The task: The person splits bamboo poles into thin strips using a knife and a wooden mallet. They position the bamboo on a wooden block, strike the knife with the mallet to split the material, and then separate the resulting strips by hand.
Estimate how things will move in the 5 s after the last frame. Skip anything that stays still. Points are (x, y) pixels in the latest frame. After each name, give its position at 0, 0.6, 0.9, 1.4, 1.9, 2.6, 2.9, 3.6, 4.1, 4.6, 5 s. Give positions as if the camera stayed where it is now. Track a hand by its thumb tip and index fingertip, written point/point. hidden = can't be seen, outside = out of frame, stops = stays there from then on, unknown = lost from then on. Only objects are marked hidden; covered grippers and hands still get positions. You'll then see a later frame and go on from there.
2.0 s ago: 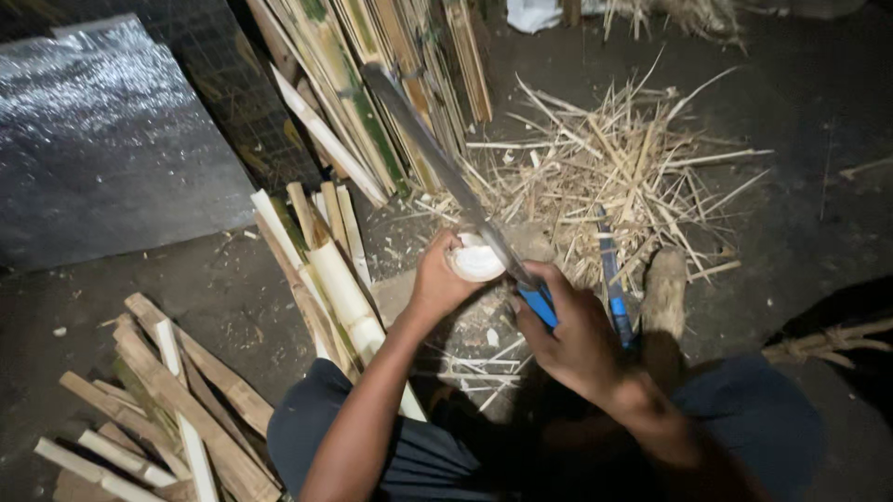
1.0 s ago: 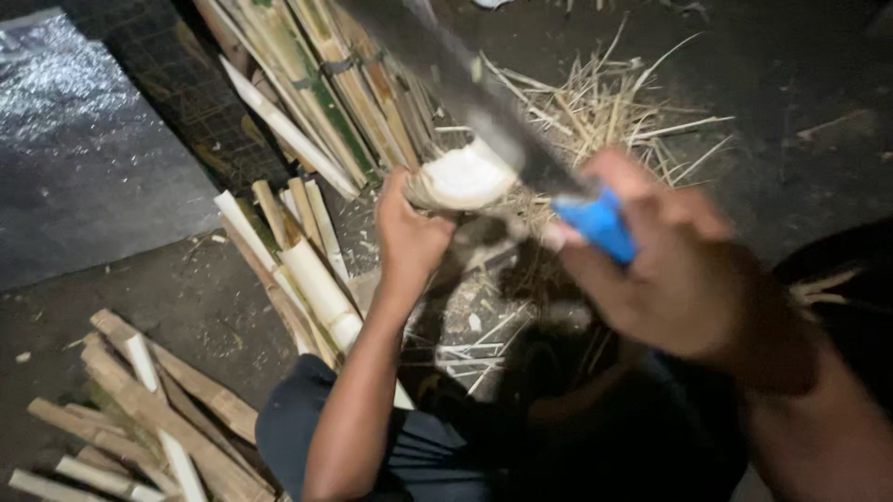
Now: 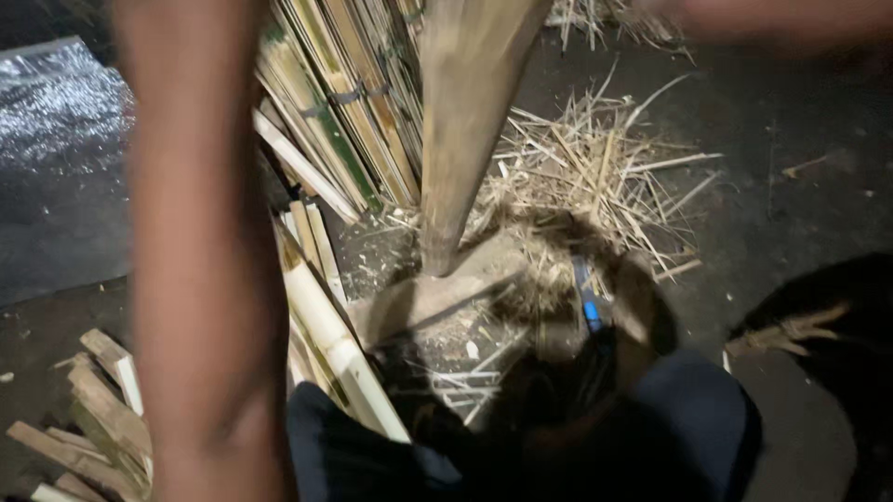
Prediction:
broad machete with blue handle: hidden (413, 152) (427, 217) (443, 227) (451, 244) (455, 294) (479, 272) (402, 188) (427, 163) (406, 116) (347, 95)
bamboo section split down to a strip: (467, 112) (464, 107) (460, 154) (419, 149) (417, 137) (422, 132) (323, 146) (424, 253) (439, 227) (427, 215) (399, 205)
pale bamboo strip: hidden hidden hidden (456, 113) (449, 117) (483, 227) stops
left hand: (286, 19)/outside (353, 161)/(345, 131) (436, 210)/(371, 155) (447, 158)/(388, 118) (469, 161)/(377, 115) (449, 158)/(397, 126) (386, 153)/(310, 147) (425, 271)/(431, 252) (416, 251)/(425, 220) (437, 242)/(422, 216) (425, 267)/(392, 240)
right hand: (583, 128)/(573, 102) (511, 188)/(495, 171) (481, 256)/(475, 245) (447, 251)/(446, 230) (456, 254)/(454, 237) (468, 339)/(472, 335) (486, 314)/(487, 310) (460, 301)/(465, 260) (491, 276)/(493, 248) (491, 217)/(514, 193) (455, 176)/(460, 151)

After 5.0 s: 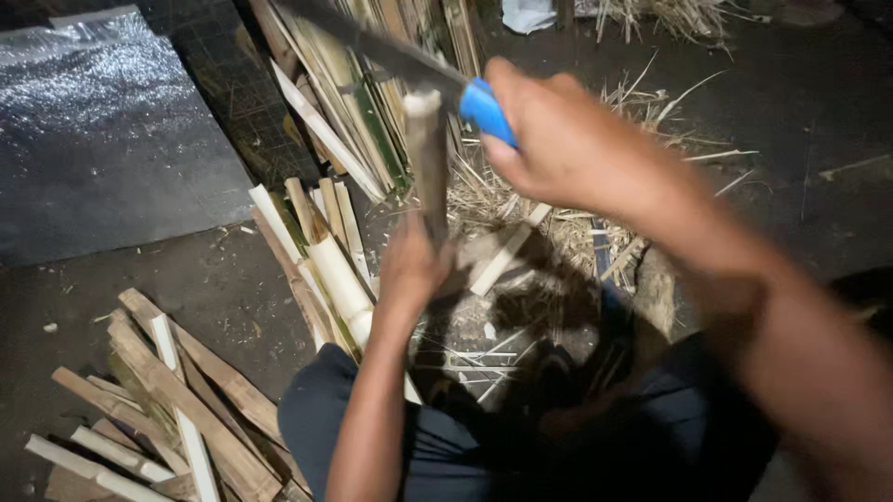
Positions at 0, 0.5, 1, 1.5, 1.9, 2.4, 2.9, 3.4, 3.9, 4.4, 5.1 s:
broad machete with blue handle: (398, 59) (609, 36) (437, 191) (543, 101) (448, 233) (472, 300) (545, 278) (572, 218) (560, 234) (562, 247) (608, 164)
bamboo section split down to a strip: (430, 174) (453, 121) (470, 128) (490, 81) (412, 149) (415, 117) (401, 217) (401, 217) (401, 217) (401, 217) (503, 179)
pale bamboo strip: hidden hidden hidden hidden hidden (498, 124) (472, 203) (428, 206) (291, 271) (279, 293) (279, 293)
left hand: (447, 238)/(419, 210) (349, 142)/(349, 134) (396, 152)/(390, 140) (313, 153)/(279, 124) (429, 162)/(357, 117) (466, 193)/(435, 155) (447, 249)/(417, 233) (423, 301)/(408, 302) (339, 324)/(318, 341) (403, 289)/(394, 281) (498, 274)/(480, 267)
right hand: (487, 141)/(494, 119) (507, 169)/(485, 136) (493, 215)/(484, 202) (513, 163)/(520, 157) (460, 252)/(452, 234) (466, 310)/(468, 301) (597, 305)/(591, 289) (628, 269)/(641, 263) (611, 281)/(629, 275) (624, 277)/(635, 289) (655, 252)/(670, 251)

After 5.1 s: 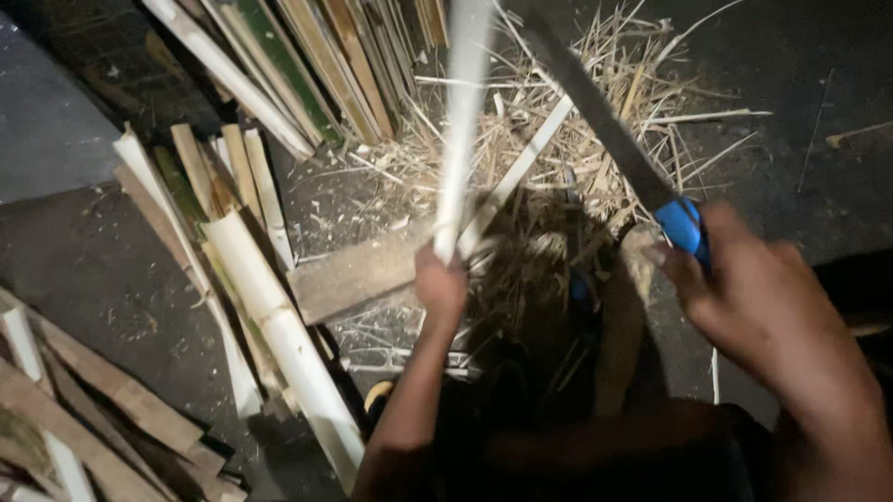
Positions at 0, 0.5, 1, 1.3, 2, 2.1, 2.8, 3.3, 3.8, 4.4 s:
broad machete with blue handle: (614, 132) (610, 123) (558, 108) (533, 124) (571, 156) (586, 154) (360, 162) (308, 206) (310, 158) outside
bamboo section split down to a strip: (460, 139) (409, 170) (124, 273) (183, 288) stops
pale bamboo strip: (516, 170) (430, 164) (141, 275) (146, 263) stops
wide half-round bamboo section: (286, 335) (286, 335) (286, 335) (285, 321) (275, 354) (257, 384) (337, 244) (389, 271) (400, 244) (400, 69)
left hand: (455, 252)/(432, 242) (319, 268)/(308, 243) (226, 345)/(199, 366) (358, 420)/(357, 408) (327, 466)/(324, 447) (317, 427)/(291, 397) (388, 247)/(326, 214) (418, 272)/(360, 250) (402, 261)/(376, 226) (397, 190)/(349, 143)
right hand: (674, 270)/(691, 264) (662, 248)/(674, 223) (585, 224)/(607, 216) (587, 241)/(607, 236) (632, 233)/(645, 236) (638, 234)/(650, 237) (471, 346)/(469, 291) (447, 381)/(443, 313) (501, 389)/(521, 351) (492, 276)/(495, 251)

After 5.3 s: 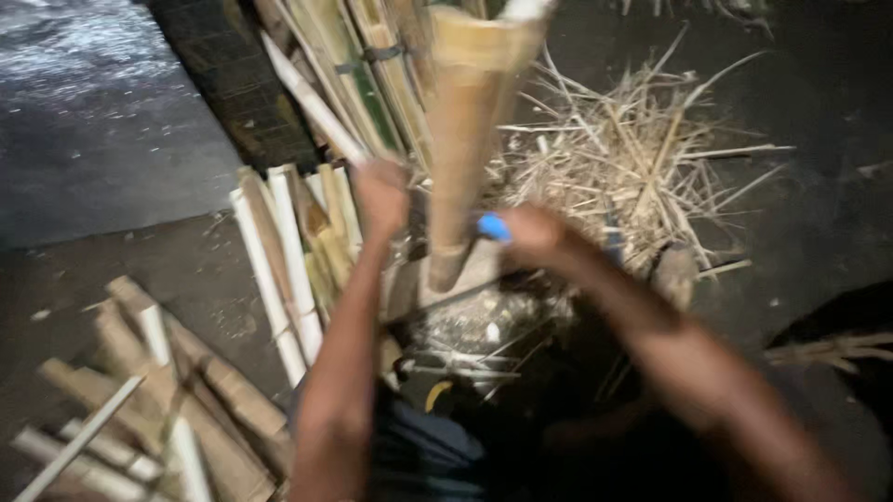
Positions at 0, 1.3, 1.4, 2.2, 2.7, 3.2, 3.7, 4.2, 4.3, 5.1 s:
broad machete with blue handle: (467, 220) (450, 233) (438, 228) (527, 268) (436, 193) (425, 196) (411, 154) (385, 121) (389, 96) (580, 60)
wide half-round bamboo section: (463, 146) (501, 136) (497, 133) (405, 140) (452, 269) (457, 263) (443, 216) (422, 167) (433, 157) (571, 82)
left hand: (386, 160)/(392, 167) (530, 167)/(496, 133) (528, 160)/(493, 127) (445, 165)/(402, 143) (463, 273)/(462, 244) (462, 270)/(464, 245) (434, 247)/(432, 228) (403, 245)/(393, 223) (406, 228)/(389, 199) (419, 212)/(373, 164)
right hand: (495, 255)/(486, 238) (470, 296)/(478, 286) (469, 292)/(477, 283) (526, 290)/(528, 291) (502, 341)/(508, 296) (489, 330)/(497, 288) (477, 262)/(490, 232) (434, 184)/(444, 168) (457, 186)/(463, 165) (572, 187)/(573, 176)

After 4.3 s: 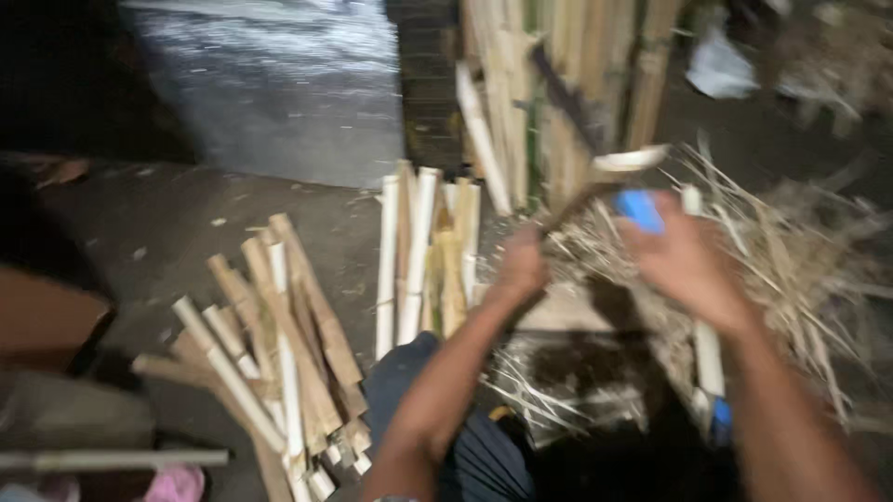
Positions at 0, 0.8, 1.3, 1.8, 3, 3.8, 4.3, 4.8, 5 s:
broad machete with blue handle: (586, 132) (801, 140) (576, 269) (561, 222) outside outside stops
narrow knife with blue and black handle: (719, 411) (719, 411) (719, 411) (719, 411) (719, 411) outside outside (686, 311) (646, 280)
wide half-round bamboo section: (586, 195) (782, 159) (583, 157) (678, 176) (481, 272) (474, 292) stops
bamboo strip with node: (705, 328) (705, 328) (705, 328) (705, 328) (705, 328) (889, 254) (548, 171) (565, 226) (567, 240)
pale bamboo strip: hidden hidden (637, 141) (740, 170) (478, 246) (459, 289) stops
left hand: (544, 252)/(537, 222) (586, 240)/(558, 187) (605, 210)/(541, 154) (639, 238)/(632, 215) (531, 276)/(527, 260) (702, 311)/(701, 321) (526, 123)/(529, 133) (553, 132)/(537, 142) (569, 144)/(560, 170)
right hand: (629, 228)/(638, 210) (751, 261)/(754, 252) (572, 323)/(573, 312) (563, 353)/(561, 336) outside (771, 427)/(778, 419) (858, 433)/(848, 407) (619, 359)/(622, 350) (612, 364)/(619, 352)

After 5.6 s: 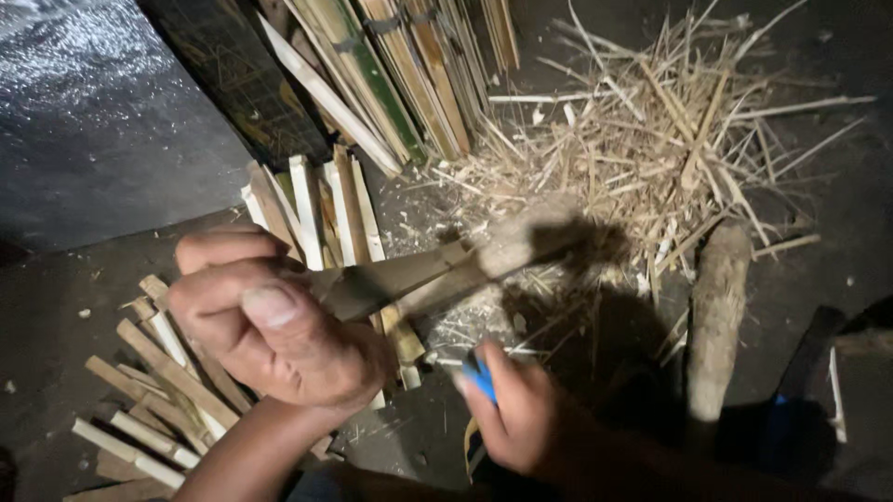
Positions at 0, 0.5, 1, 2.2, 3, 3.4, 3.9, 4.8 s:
narrow knife with blue and black handle: (467, 365) (467, 337) (351, 277) (458, 328) (487, 282) (506, 286) (441, 364) (430, 325)
bamboo strip with node: (391, 276) (363, 292) (328, 274) (373, 326) (311, 279) (350, 284) (367, 295) (311, 271)
left hand: (267, 281)/(274, 288) (214, 271)/(223, 277) (159, 269)/(195, 237) (230, 378)/(224, 358) (101, 289)/(175, 283) (164, 280)/(251, 296) (197, 297)/(274, 310) (106, 272)/(161, 280)
right hand: (474, 382)/(484, 345) (466, 359)/(477, 324) (465, 350)/(470, 327) (459, 376)/(465, 349) (488, 315)/(495, 304) (510, 325)/(515, 347) (469, 377)/(473, 392) (448, 353)/(447, 347)

